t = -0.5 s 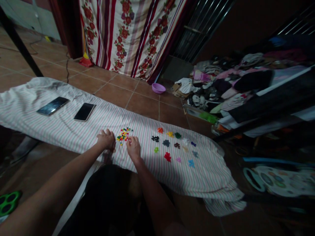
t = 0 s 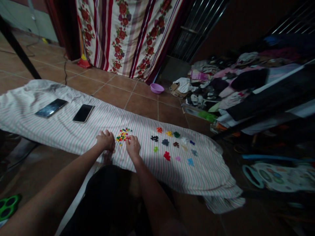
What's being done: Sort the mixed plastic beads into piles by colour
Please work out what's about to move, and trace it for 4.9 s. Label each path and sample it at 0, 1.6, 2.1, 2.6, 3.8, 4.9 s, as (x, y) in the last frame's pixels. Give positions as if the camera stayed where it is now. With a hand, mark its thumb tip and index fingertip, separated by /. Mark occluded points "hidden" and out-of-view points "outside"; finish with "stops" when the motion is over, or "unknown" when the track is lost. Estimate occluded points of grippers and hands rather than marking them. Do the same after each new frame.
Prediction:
red plastic bead: (127, 139) (170, 157) (169, 155) (169, 157) hidden hidden
orange-red plastic bead: hidden hidden hidden hidden (127, 140) (140, 145)
right hand: (128, 139)/(128, 138) (173, 160)/(170, 155) (173, 159)/(172, 151) (174, 160)/(174, 153) (126, 140)/(126, 138) (142, 148)/(139, 145)

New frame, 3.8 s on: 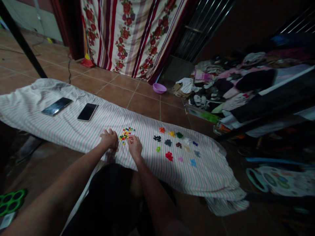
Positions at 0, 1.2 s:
orange-red plastic bead: (130, 139) (143, 145)
right hand: (129, 139)/(129, 137) (145, 148)/(142, 145)

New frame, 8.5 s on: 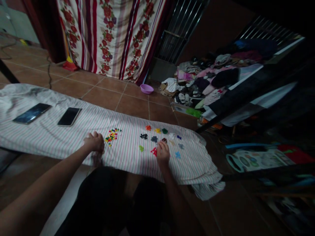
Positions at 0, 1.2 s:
right hand: (159, 146)/(157, 143) (119, 142)/(117, 141)

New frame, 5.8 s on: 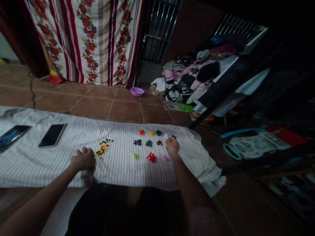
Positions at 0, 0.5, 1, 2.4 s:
right hand: (169, 140)/(167, 138) (171, 138)/(169, 137) (166, 137)/(164, 135) (109, 150)/(107, 148)

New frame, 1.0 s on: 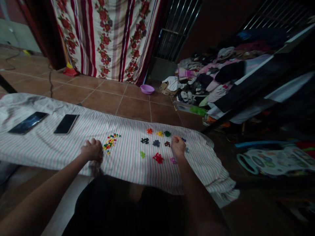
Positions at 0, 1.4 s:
right hand: (175, 139)/(173, 137) (116, 145)/(115, 142)

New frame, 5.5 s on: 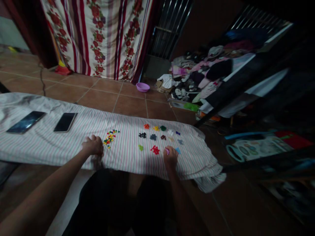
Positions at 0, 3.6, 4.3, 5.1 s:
right hand: (165, 150)/(165, 149) (157, 131)/(155, 130) (156, 130)/(153, 129) (155, 132)/(152, 131)

